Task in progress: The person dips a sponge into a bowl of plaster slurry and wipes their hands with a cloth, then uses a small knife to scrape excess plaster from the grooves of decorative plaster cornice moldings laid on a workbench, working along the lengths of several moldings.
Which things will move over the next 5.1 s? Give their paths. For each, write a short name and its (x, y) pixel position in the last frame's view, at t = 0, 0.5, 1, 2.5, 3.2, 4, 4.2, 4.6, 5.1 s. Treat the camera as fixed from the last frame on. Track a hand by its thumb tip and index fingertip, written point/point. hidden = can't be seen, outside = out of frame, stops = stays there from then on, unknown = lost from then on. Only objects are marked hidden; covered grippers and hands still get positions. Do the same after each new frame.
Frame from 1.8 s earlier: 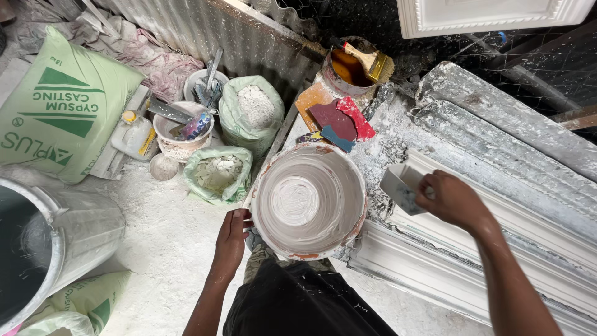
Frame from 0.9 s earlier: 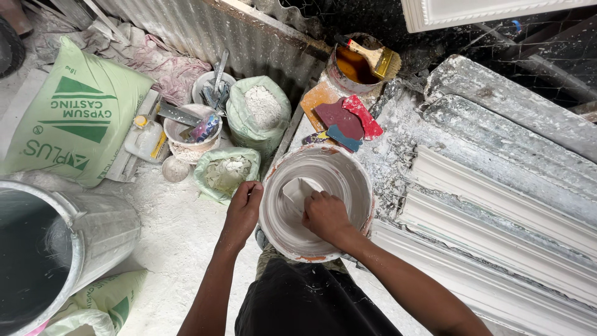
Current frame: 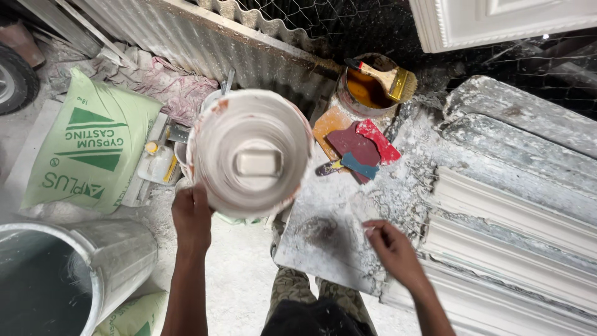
plaster-coated orange bucket: (251, 153) (272, 106) (275, 122) stops
small rectangular scoop: (257, 163) (273, 116) (278, 125) hidden hidden hidden hidden hidden hidden
light grey cloth: hidden hidden hidden (475, 218) outside outside outside outside outside
left hand: (200, 184)/(208, 199) (251, 119)/(252, 127) (250, 149)/(241, 152) (471, 179)/(464, 164) outside outside outside (269, 298)/(289, 278) (277, 292)/(294, 277)

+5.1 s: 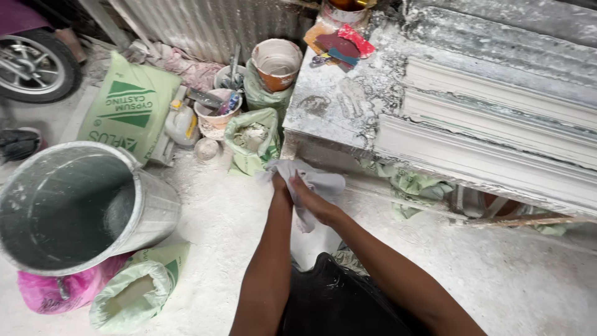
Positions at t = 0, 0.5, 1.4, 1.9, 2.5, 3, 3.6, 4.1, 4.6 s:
light grey cloth: (304, 189) (300, 194) (293, 227) (323, 223) (302, 203) (334, 191) (309, 194) (345, 186) (276, 233)
left hand: (287, 151)/(300, 146) (329, 202)/(340, 206) (296, 196)/(311, 187) (347, 207)/(355, 196) (321, 190)/(326, 182) (343, 199)/(348, 188) (369, 148)/(370, 136) (360, 212)/(361, 191) (320, 92)/(334, 83)
right hand: (291, 171)/(292, 166) (317, 216)/(310, 206) (331, 266)/(324, 262) (321, 189)/(334, 157) (323, 221)/(325, 189) (362, 191)/(341, 184) (335, 178)/(331, 163) (372, 158)/(350, 154) (297, 231)/(284, 237)

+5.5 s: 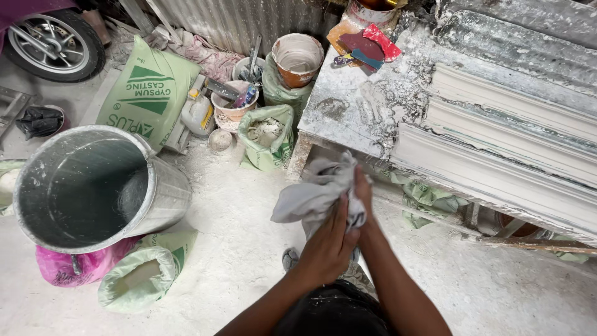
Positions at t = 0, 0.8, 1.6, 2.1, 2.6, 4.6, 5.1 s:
light grey cloth: (319, 194) (293, 226) (337, 205) (337, 214) (335, 216) outside outside
left hand: (354, 230)/(342, 197) (317, 171)/(314, 166) (297, 172)/(321, 172) (344, 225)/(340, 203) (300, 193)/(313, 198) outside/(489, 3) unknown
right hand: (360, 161)/(342, 163) (280, 250)/(280, 245) (363, 180)/(338, 177) (351, 188)/(344, 197) (333, 277)/(332, 275) (455, 142)/(477, 116) (464, 148)/(470, 137)

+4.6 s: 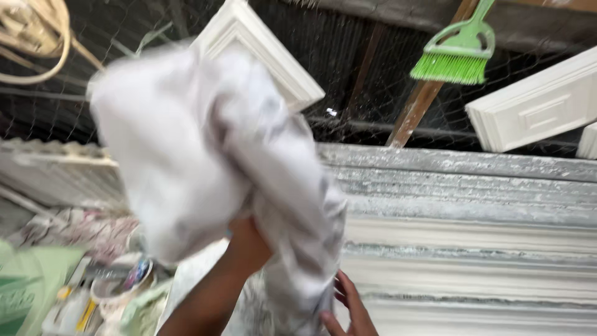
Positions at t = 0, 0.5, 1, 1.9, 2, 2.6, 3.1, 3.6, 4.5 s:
light grey cloth: (229, 159) (302, 132) (356, 112) stops
purple-handled putty knife: (202, 239) (202, 239) (202, 239) hidden hidden (201, 217) (184, 250) (255, 302) (293, 293)
right hand: (326, 311)/(339, 271) (358, 285)/(362, 267) (372, 317)/(366, 301) (354, 288)/(351, 277) (351, 287)/(349, 277) (347, 289)/(346, 280) (339, 288)/(337, 279) (305, 282)/(304, 274) (305, 259)/(301, 265)

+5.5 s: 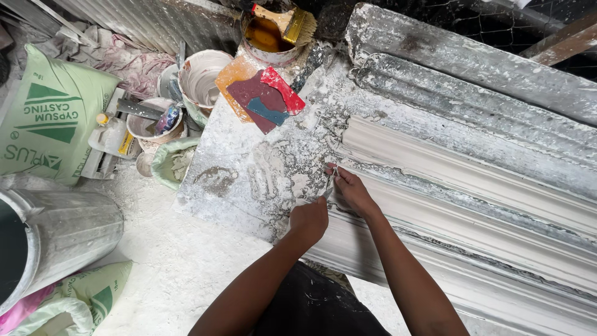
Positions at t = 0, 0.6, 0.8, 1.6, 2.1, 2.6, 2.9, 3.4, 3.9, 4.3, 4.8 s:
purple-handled putty knife: (327, 189) (325, 188) (320, 189) (330, 188) (327, 187) (326, 193) (333, 186) (323, 191) (326, 185) (329, 180) (336, 178)
left hand: (319, 212)/(317, 208) (317, 206)/(314, 199) (313, 210)/(311, 203) (326, 207)/(322, 201) (317, 197)/(315, 196) (317, 208)/(315, 207) (323, 198)/(322, 196) (313, 204)/(312, 198) (328, 193)/(324, 193) (320, 188)/(317, 186) (323, 176)/(320, 177)
right hand: (336, 176)/(326, 164) (329, 170)/(323, 166) (333, 171)/(327, 168) (342, 171)/(335, 180) (346, 174)/(346, 169) (343, 179)/(339, 172) (341, 175)/(343, 170) (347, 183)/(347, 181) (349, 187)/(345, 179) (349, 188)/(346, 179) (346, 183)/(345, 175)

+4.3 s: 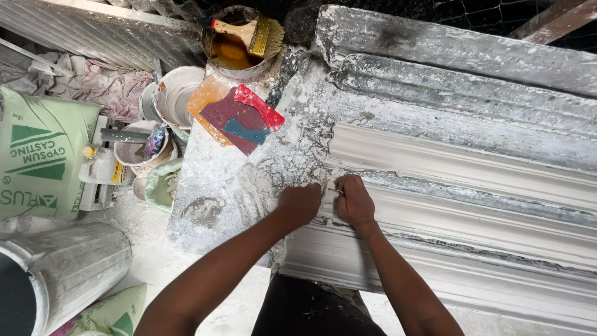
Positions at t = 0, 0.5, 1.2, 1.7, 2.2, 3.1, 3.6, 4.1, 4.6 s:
purple-handled putty knife: (323, 189) (331, 184) (385, 201) (383, 191) (363, 188) (371, 184) (345, 187) (314, 171) (326, 165)
left hand: (315, 198)/(312, 196) (317, 184)/(315, 185) (362, 214)/(353, 190) (361, 197)/(358, 190) (346, 201)/(343, 190) (339, 189)/(335, 183) (332, 173)/(319, 168) (318, 178)/(315, 166) (325, 178)/(321, 169)
right hand: (344, 195)/(340, 187) (340, 191)/(338, 183) (387, 209)/(380, 191) (389, 199)/(377, 187) (373, 196)/(361, 183) (368, 192)/(355, 181) (357, 209)/(347, 178) (324, 141)/(324, 139) (325, 132)/(320, 141)

